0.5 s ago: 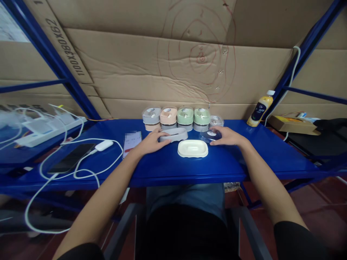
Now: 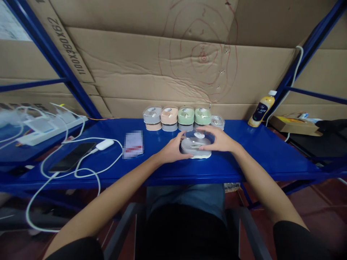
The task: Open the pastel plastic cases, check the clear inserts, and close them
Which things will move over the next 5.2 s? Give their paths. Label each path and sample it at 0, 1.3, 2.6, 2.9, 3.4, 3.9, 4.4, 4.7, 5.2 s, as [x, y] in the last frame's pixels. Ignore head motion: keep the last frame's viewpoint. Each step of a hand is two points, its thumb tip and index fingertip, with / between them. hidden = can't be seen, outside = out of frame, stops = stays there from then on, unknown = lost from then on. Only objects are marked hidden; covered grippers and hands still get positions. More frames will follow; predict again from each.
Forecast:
gray plastic case: [196, 146] [243, 130] [227, 124] stops
gray plastic case: [217, 122] [217, 122] [196, 151] [194, 151] [180, 133] [191, 147] [189, 149] stops
left hand: [193, 157]/[188, 131] [189, 155]/[187, 137] [191, 165]/[190, 133] [189, 160]/[193, 144] [177, 139]/[177, 137] [187, 154]/[188, 146] [189, 162]/[182, 129] [188, 162]/[185, 132] [189, 163]/[186, 134]
right hand: [199, 149]/[195, 130] [237, 129]/[247, 125] [194, 161]/[190, 138] [206, 141]/[206, 124] [212, 142]/[213, 129] [209, 138]/[211, 126] [191, 159]/[181, 138] [197, 164]/[189, 137] [193, 163]/[184, 140]

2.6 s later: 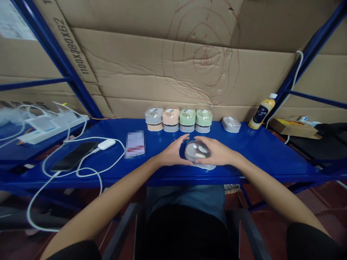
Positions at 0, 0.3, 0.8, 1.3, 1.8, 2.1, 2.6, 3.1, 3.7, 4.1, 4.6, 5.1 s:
gray plastic case: [198, 152] [196, 151] [182, 134] [193, 148] [191, 150] [194, 150] [192, 151] [192, 151] [213, 141] [233, 117] stops
green plastic case: [204, 117] [204, 117] [204, 117] [204, 117] [204, 117] [204, 117] [204, 117] [204, 117] [204, 117] [204, 117] [202, 117] [206, 135]
left hand: [193, 166]/[192, 134] [191, 160]/[194, 145] [179, 140]/[179, 138] [188, 155]/[190, 146] [190, 162]/[184, 130] [190, 163]/[186, 133] [190, 164]/[188, 134] [190, 163]/[190, 142] [191, 158]/[188, 138] [190, 155]/[189, 140] [190, 154]/[189, 142] [189, 159]/[186, 130]
right hand: [196, 162]/[192, 138] [207, 142]/[207, 125] [213, 143]/[214, 130] [211, 139]/[212, 128] [192, 160]/[183, 139] [199, 165]/[191, 138] [195, 164]/[186, 141] [194, 164]/[184, 142] [215, 152]/[212, 131] [226, 116]/[240, 113] [200, 128]/[204, 109] [211, 151]/[207, 126]

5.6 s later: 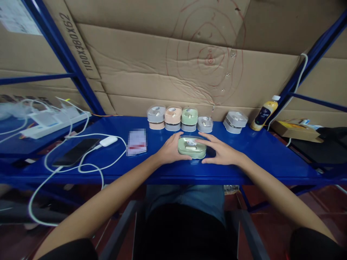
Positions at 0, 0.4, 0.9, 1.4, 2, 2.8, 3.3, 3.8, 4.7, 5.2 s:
green plastic case: [192, 147] [192, 148] [189, 137] [192, 143] [195, 148] [202, 145] [224, 136] [220, 127] stops
gray plastic case: [205, 123] [205, 123] [205, 123] [205, 123] [205, 123] [205, 123] [205, 123] [205, 123] [198, 139] [192, 146]
left hand: [191, 160]/[185, 132] [190, 158]/[186, 130] [184, 144]/[184, 141] [187, 148]/[187, 142] [189, 161]/[188, 132] [190, 157]/[189, 137] [189, 155]/[189, 140] [189, 154]/[189, 142] [191, 158]/[186, 135] [191, 155]/[192, 148]
right hand: [201, 163]/[194, 140] [198, 147]/[194, 130] [213, 139]/[213, 128] [214, 137]/[217, 125] [198, 152]/[196, 134] [197, 151]/[204, 137] [220, 140]/[232, 134] [217, 136]/[220, 137] [195, 148]/[198, 133] [209, 137]/[211, 128]

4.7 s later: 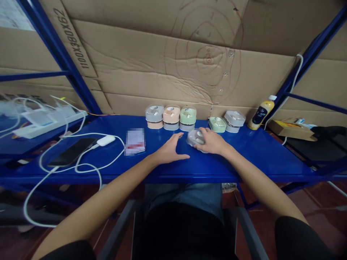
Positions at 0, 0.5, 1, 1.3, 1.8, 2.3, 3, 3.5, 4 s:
gray plastic case: [196, 139] [190, 146] [178, 133] [190, 148] [188, 146] [189, 147] [197, 144] [201, 124] hidden
left hand: [189, 157]/[185, 134] [189, 154]/[190, 147] [178, 138]/[176, 137] [189, 158]/[190, 143] [189, 160]/[182, 129] [189, 159]/[186, 136] [185, 149]/[181, 131] [182, 146]/[180, 136] [181, 145]/[180, 136]
right hand: [193, 147]/[196, 132] [207, 136]/[209, 128] [209, 141]/[211, 130] [211, 133]/[213, 123] [186, 160]/[180, 139] [188, 160]/[184, 140] [201, 156]/[198, 137] [195, 129]/[206, 119] [188, 126]/[186, 112]

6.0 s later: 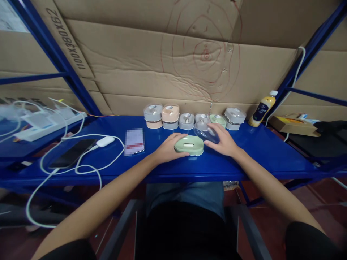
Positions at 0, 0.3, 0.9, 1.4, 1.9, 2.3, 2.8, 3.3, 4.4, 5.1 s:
green plastic case: [189, 145] [186, 143] [183, 144] [188, 146] [216, 114] [214, 113] [219, 115] stops
gray plastic case: [187, 121] [187, 121] [187, 121] [187, 121] [187, 121] [187, 121] [180, 129] [181, 143] [188, 143] [186, 145]
left hand: [189, 155]/[189, 135] [188, 156]/[179, 126] [188, 157]/[184, 135] [188, 158]/[186, 135] [184, 144]/[181, 132] [183, 145]/[181, 134] [182, 143]/[178, 131] [186, 158]/[182, 129] [186, 150]/[186, 140] [186, 158]/[180, 126]
right hand: [204, 142]/[204, 125] [183, 153]/[182, 135] [183, 153]/[184, 135] [191, 160]/[186, 139] [212, 113]/[222, 108] [208, 112]/[216, 106] [179, 137]/[182, 126] [184, 156]/[178, 132] [206, 136]/[206, 121] [187, 154]/[178, 135]

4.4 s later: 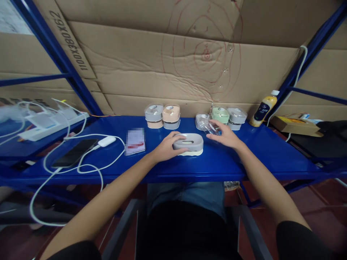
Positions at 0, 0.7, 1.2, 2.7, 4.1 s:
gray plastic case: [188, 143] [188, 144] [188, 145] [204, 115] [206, 114]
peach plastic case: [171, 113] [171, 113] [171, 113] [172, 113] [194, 146]
left hand: [187, 149]/[187, 140] [186, 157]/[181, 126] [186, 157]/[185, 132] [177, 118]/[177, 111] [191, 158]/[188, 127]
right hand: [206, 136]/[207, 121] [188, 154]/[179, 135] [189, 156]/[182, 136] [198, 114]/[209, 110] [198, 145]/[196, 129]

